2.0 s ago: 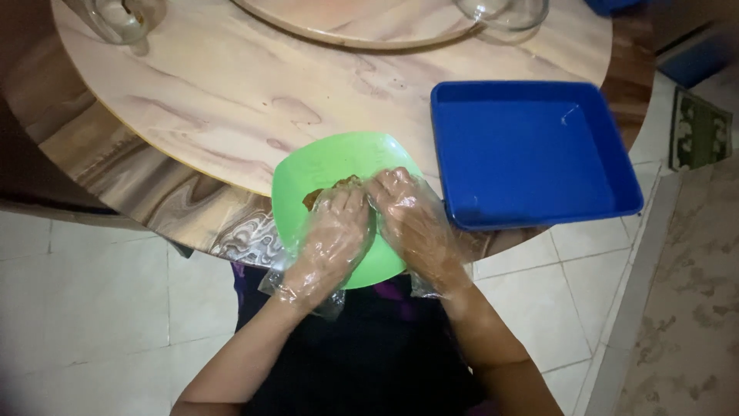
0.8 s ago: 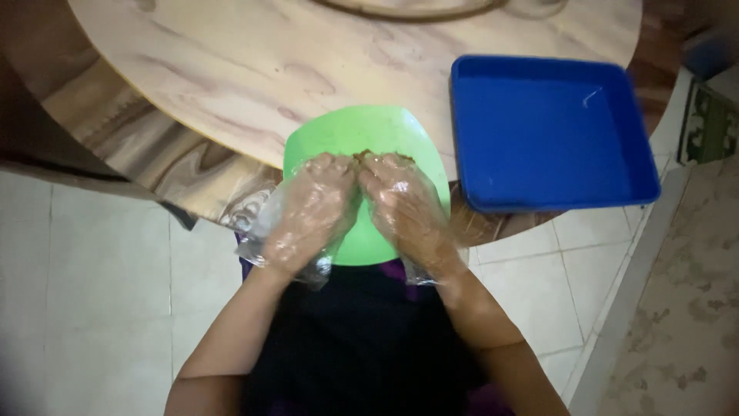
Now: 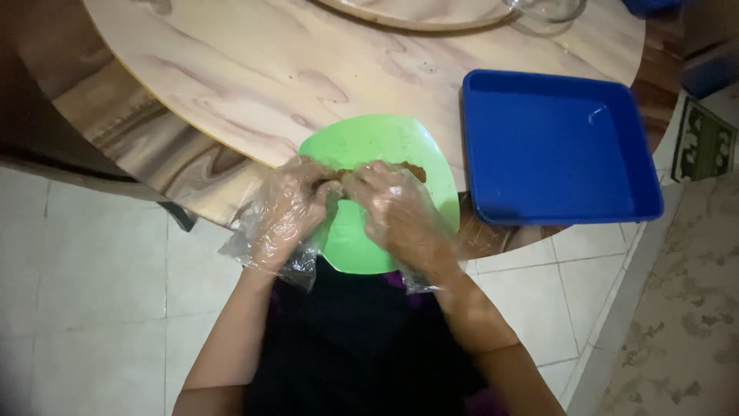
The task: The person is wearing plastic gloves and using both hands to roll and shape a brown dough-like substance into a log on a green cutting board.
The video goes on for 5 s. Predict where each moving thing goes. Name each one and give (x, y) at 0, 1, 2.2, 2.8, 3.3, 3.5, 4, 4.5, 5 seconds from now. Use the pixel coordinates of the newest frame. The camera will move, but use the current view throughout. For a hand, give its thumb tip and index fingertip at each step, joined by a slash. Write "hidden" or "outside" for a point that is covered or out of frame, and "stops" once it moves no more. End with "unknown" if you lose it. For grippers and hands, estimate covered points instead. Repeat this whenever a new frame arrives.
brown dough: (360, 177) (366, 180) (376, 176) (378, 192) (381, 191) (383, 192) (358, 194) (361, 194) (374, 192)
left hand: (336, 184)/(337, 178) (340, 205)/(335, 178) (374, 190)/(365, 188) (372, 192)/(361, 191) (387, 219)/(378, 180) (392, 208)/(376, 182) (365, 202)/(357, 190) (344, 213)/(346, 193) (359, 204)/(355, 197)
right hand: (363, 191)/(341, 190) (399, 186)/(396, 157) (378, 183)/(383, 181) (395, 219)/(386, 203) (383, 214)/(377, 168) (378, 206)/(377, 173) (366, 197)/(369, 182) (379, 194)/(370, 174) (374, 212)/(386, 195)

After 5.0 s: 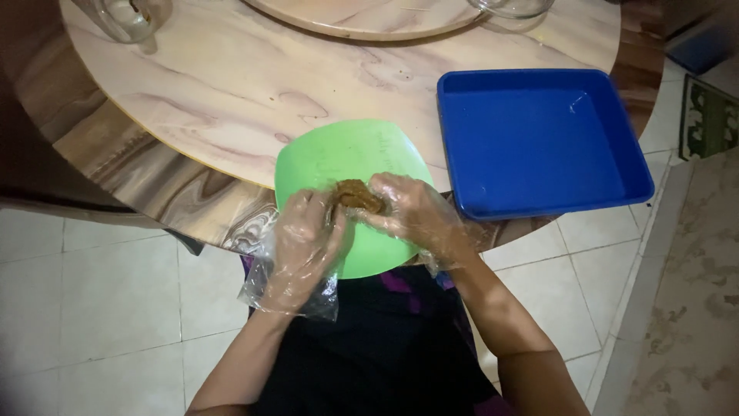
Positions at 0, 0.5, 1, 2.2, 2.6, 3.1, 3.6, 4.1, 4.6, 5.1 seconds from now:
brown dough: (354, 196) (354, 201) (366, 203) (359, 207) (359, 206) (348, 202) (347, 201) (352, 198) (340, 209) (333, 201)
left hand: (341, 209)/(336, 203) (374, 220)/(344, 173) (363, 228)/(369, 183) (355, 209)/(358, 200) (341, 187)/(347, 198) (359, 214)/(348, 191) (357, 215)/(348, 190) (346, 213)/(353, 199) (330, 199)/(312, 157) (352, 213)/(336, 168)
right hand: (357, 215)/(366, 198) (365, 226)/(353, 174) (361, 217)/(361, 185) (354, 200)/(353, 196) (361, 228)/(348, 182) (360, 226)/(347, 184) (362, 218)/(348, 187) (357, 197)/(348, 187) (339, 220)/(338, 188) (334, 218)/(324, 176)

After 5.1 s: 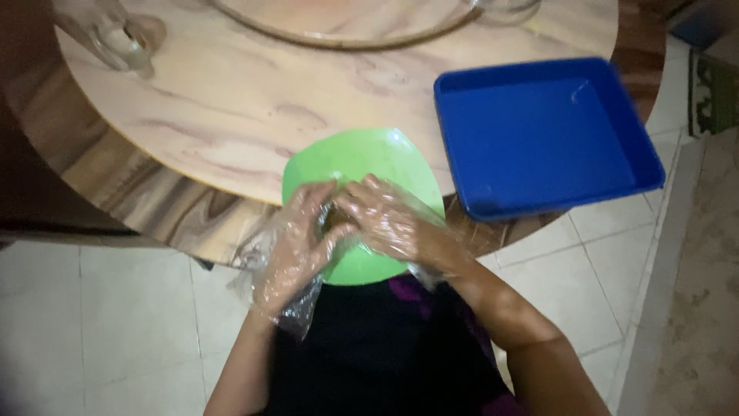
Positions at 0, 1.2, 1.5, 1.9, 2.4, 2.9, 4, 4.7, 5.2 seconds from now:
brown dough: (339, 216) (362, 206) (363, 201) (365, 205) (365, 200) (355, 202) (361, 202) (365, 202) (379, 210)
left hand: (359, 227)/(340, 183) (366, 218)/(358, 214) (365, 207)/(355, 204) (360, 220)/(358, 199) (360, 215)/(360, 206) (342, 223)/(346, 204) (354, 213)/(353, 198) (357, 209)/(355, 205) (407, 252)/(377, 190)
right hand: (342, 233)/(329, 191) (370, 206)/(366, 190) (380, 198)/(376, 187) (369, 210)/(363, 192) (359, 221)/(362, 202) (362, 223)/(367, 197) (367, 217)/(361, 196) (380, 233)/(369, 189) (391, 243)/(371, 180)

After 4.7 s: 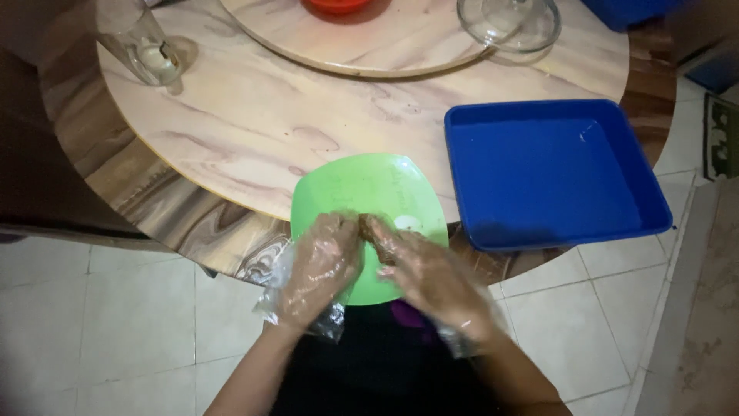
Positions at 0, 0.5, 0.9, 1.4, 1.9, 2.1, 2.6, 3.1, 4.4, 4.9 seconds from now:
brown dough: (367, 229) (380, 238) (374, 248) (370, 238) (366, 223) (370, 220) (367, 224) (368, 222) (334, 205) (346, 201)
left hand: (359, 235)/(358, 230) (405, 282)/(380, 218) (382, 269)/(379, 221) (377, 250)/(372, 238) (359, 238)/(364, 221) (351, 238)/(349, 224) (352, 234)/(350, 227) (349, 232)/(351, 221) (348, 216)/(343, 190) (337, 204)/(338, 198)
right hand: (379, 261)/(372, 217) (389, 272)/(374, 209) (369, 260)/(366, 212) (365, 244)/(363, 224) (370, 237)/(365, 206) (384, 235)/(375, 208) (391, 230)/(384, 214) (421, 281)/(412, 259) (343, 210)/(336, 192) (353, 221)/(338, 189)

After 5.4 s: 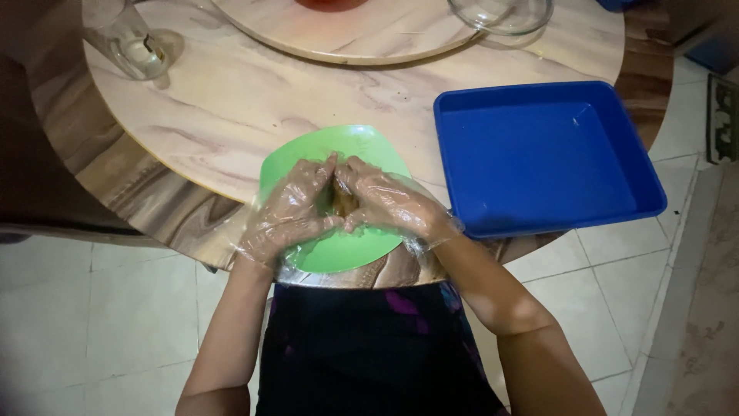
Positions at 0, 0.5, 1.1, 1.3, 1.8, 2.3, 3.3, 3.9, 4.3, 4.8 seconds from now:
brown dough: (343, 199) (335, 192) (335, 188) (336, 193) (333, 194) (332, 195) (334, 191) (336, 189) (338, 193) (324, 193)
left hand: (361, 225)/(339, 159) (348, 215)/(333, 160) (328, 205)/(329, 156) (325, 207)/(332, 157) (326, 208)/(331, 156) (344, 207)/(341, 184) (346, 208)/(342, 187) (340, 208)/(341, 181) (339, 210)/(327, 159) (299, 179)/(327, 157)
right hand: (342, 230)/(326, 172) (328, 215)/(321, 163) (326, 195)/(320, 172) (330, 193)/(328, 177) (351, 175)/(339, 165) (343, 194)/(342, 191) (343, 206)/(341, 185) (345, 210)/(334, 184) (338, 214)/(330, 159) (327, 212)/(311, 173)

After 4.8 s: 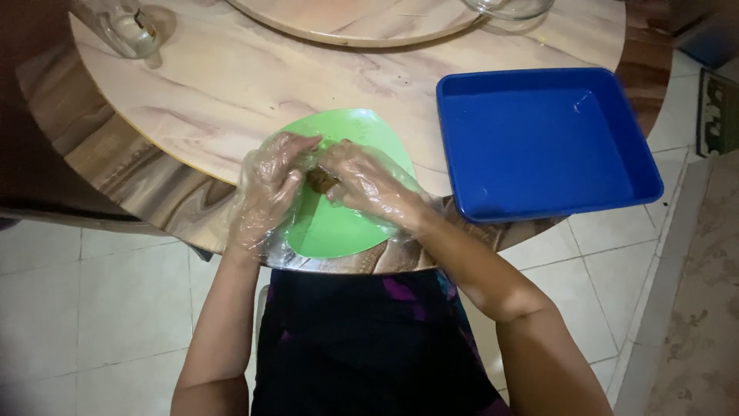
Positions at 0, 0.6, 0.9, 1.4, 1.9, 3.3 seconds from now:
brown dough: (323, 179) (328, 182) (330, 172) (347, 179) (322, 174) (351, 174)
left hand: (300, 162)/(328, 140) (296, 158)/(305, 139) (296, 151)/(302, 134) (301, 157)/(311, 138) (336, 182)/(334, 165) (335, 200)/(308, 161)
right hand: (326, 199)/(310, 159) (323, 210)/(311, 167) (309, 192)/(306, 166) (319, 153)/(327, 161) (325, 143)/(313, 154) (336, 123)/(336, 154)

